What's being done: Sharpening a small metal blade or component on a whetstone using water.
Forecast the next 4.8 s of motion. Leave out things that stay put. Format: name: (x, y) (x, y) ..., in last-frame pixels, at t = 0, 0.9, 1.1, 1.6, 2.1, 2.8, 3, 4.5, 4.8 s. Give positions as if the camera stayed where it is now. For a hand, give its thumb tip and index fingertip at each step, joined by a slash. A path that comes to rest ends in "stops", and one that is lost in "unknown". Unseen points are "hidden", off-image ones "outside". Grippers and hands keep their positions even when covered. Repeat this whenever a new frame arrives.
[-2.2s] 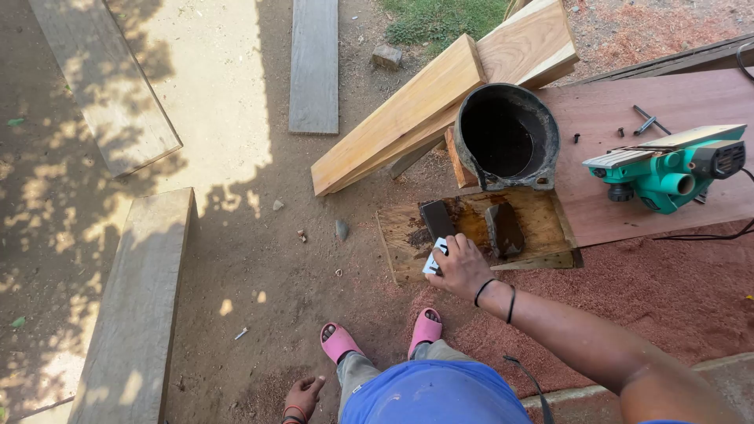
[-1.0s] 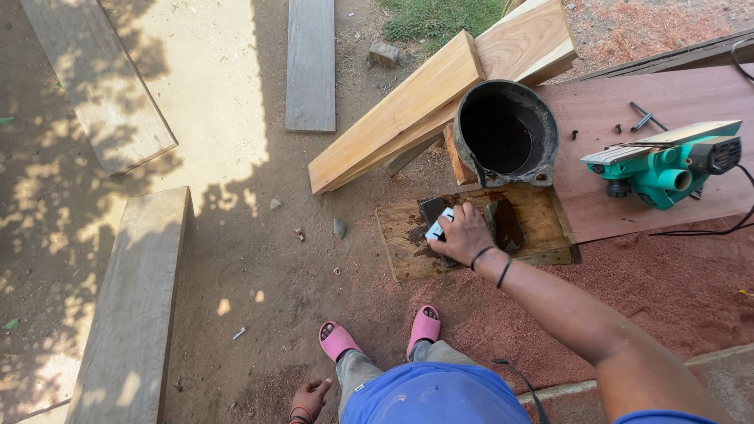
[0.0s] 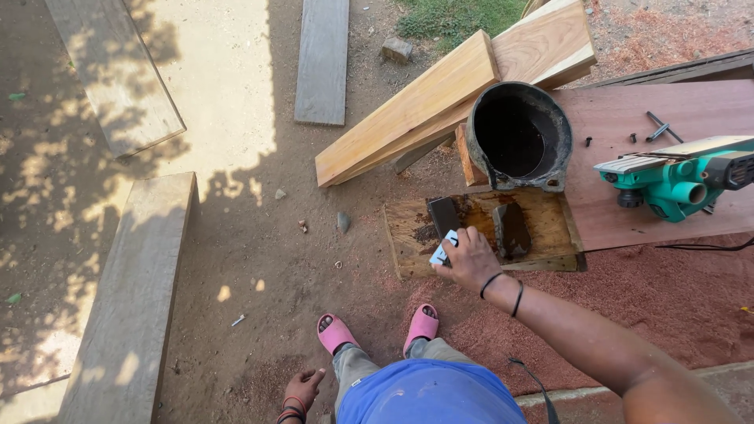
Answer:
small metal planer blade: (444, 249) (446, 215) (449, 234) (449, 212) (440, 251) (446, 244) (446, 211) (472, 245) (440, 249)
left hand: (326, 367)/(315, 369) (329, 370)/(318, 373) (327, 368)/(317, 370) (329, 368)/(315, 369) (328, 369)/(316, 372) (329, 362)/(316, 364) (334, 366)/(320, 367) (435, 284)/(430, 204) (409, 293)/(379, 212)
right hand: (433, 268)/(449, 245) (435, 232)/(455, 218) (438, 251)/(458, 238) (436, 228)/(456, 214) (430, 270)/(447, 249) (438, 262)/(455, 245) (435, 225)/(455, 214) (474, 217)/(475, 256) (430, 223)/(449, 254)

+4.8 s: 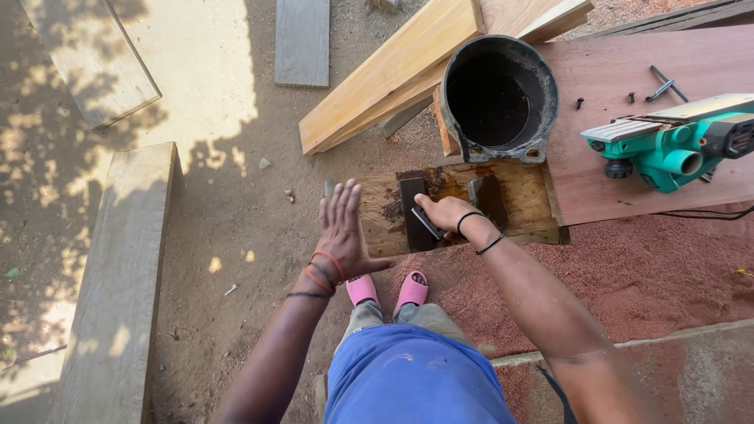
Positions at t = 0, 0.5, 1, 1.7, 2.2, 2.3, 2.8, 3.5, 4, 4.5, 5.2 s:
small metal planer blade: (428, 221) (417, 213) (413, 184) (412, 191) (408, 206) (413, 238) (412, 183) (415, 188) (404, 211) (408, 226) (413, 233)
left hand: (392, 269)/(357, 187) (312, 326)/(286, 293) (321, 343)/(298, 329) (316, 342)/(298, 338) (314, 338)/(298, 336) (312, 332)/(298, 330) (315, 334)/(301, 332) (314, 330)/(302, 328) (316, 333)/(301, 330) (314, 327)/(302, 326) (313, 326)/(301, 327)
right hand: (416, 195)/(437, 226) (426, 215)/(426, 188) (423, 193)/(414, 178) (424, 201)/(412, 183) (424, 217)/(408, 195) (428, 236)/(411, 214) (427, 200)/(410, 177) (427, 203)/(412, 181) (419, 223)/(403, 200) (424, 237)/(406, 212) (426, 246)/(412, 221)

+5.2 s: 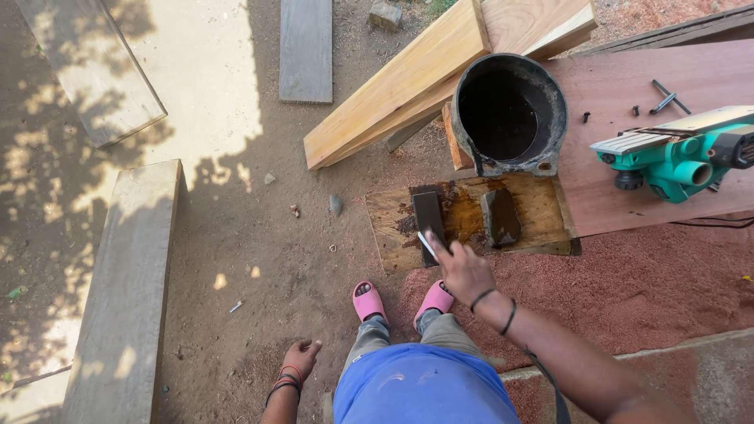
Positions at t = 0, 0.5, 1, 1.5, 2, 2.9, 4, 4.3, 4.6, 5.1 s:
small metal planer blade: (428, 245) (424, 199) (433, 234) (439, 239) (433, 200) (450, 255) (434, 246) (427, 215) (426, 192) (429, 235)
right hand: (441, 257)/(426, 233) (432, 210)/(423, 188) (446, 248)/(432, 223) (451, 251)/(439, 225) (443, 213)/(434, 188) (460, 260)/(449, 233) (449, 253)/(434, 226) (440, 231)/(429, 207) (434, 203)/(425, 181) (440, 247)/(428, 223)

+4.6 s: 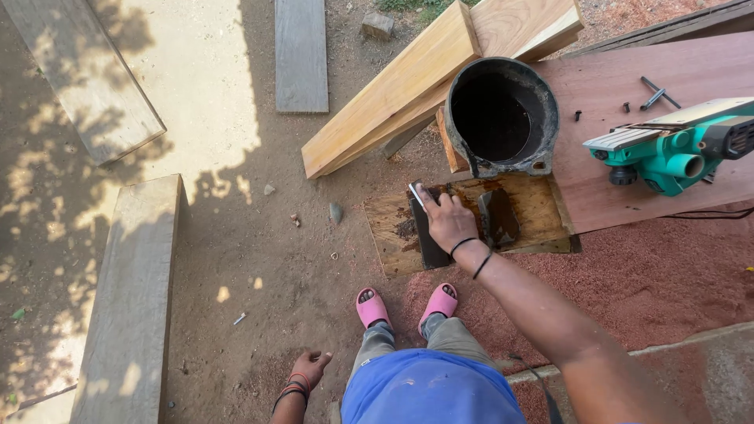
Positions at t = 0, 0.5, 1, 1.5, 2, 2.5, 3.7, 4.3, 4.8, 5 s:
small metal planer blade: (418, 197) (423, 239) (426, 250) (419, 210) (420, 220) (440, 256) (433, 232) (426, 234) (427, 244) (419, 208)
right hand: (427, 208)/(417, 186) (434, 251)/(422, 227) (435, 264)/(423, 238) (431, 224)/(416, 202) (433, 231)/(419, 211) (455, 270)/(438, 244) (446, 242)/(431, 219) (440, 244)/(423, 222) (438, 252)/(423, 229) (432, 220)/(415, 198)

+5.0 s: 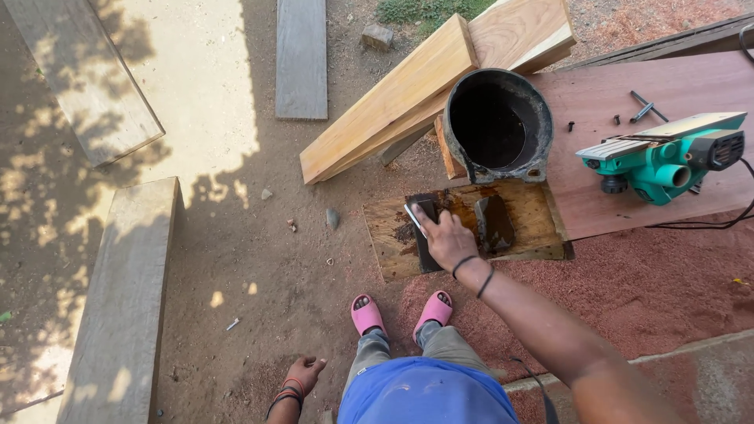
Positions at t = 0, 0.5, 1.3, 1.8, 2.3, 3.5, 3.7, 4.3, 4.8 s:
small metal planer blade: (415, 218) (424, 256) (433, 261) (432, 234) (433, 195) (387, 293) (386, 293) (430, 242) (414, 239)
left hand: (326, 358)/(314, 358) (326, 356)/(314, 355) (323, 352)/(312, 353) (328, 346)/(318, 345) (336, 291)/(332, 278) (356, 298)/(361, 299) (357, 295)/(360, 296) (345, 297)/(343, 287) (347, 320)/(343, 310)
right hand: (427, 229)/(411, 208) (434, 270)/(421, 248) (446, 273)/(431, 249) (442, 244)/(431, 222) (440, 203)/(432, 189) (412, 290)/(393, 291) (411, 289)/(386, 297) (437, 246)/(432, 241) (422, 242)/(415, 212)

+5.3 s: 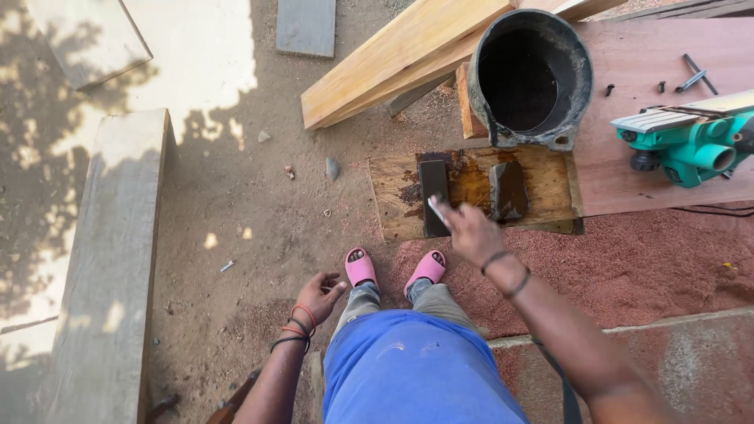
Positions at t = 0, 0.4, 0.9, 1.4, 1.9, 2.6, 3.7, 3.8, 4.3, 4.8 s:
small metal planer blade: (439, 211) (439, 205) (435, 171) (428, 212) (430, 208) (430, 192) (435, 201) (430, 173) (433, 210) (440, 213)
left hand: (345, 285)/(338, 275) (315, 313)/(307, 310) (407, 173)/(399, 155) (498, 92)/(497, 87) (455, 188)/(450, 189) (320, 230)/(316, 219) (305, 305)/(302, 301) (310, 317)/(304, 312) (319, 319)/(315, 314) (315, 310)/(312, 305)
right hand: (455, 222)/(432, 205) (450, 223)/(434, 204) (444, 190)/(435, 173) (436, 225)/(423, 200) (435, 216)/(429, 194) (436, 213)/(424, 195) (443, 215)/(433, 200) (440, 188)/(433, 176) (442, 223)/(429, 206) (447, 233)/(438, 217)

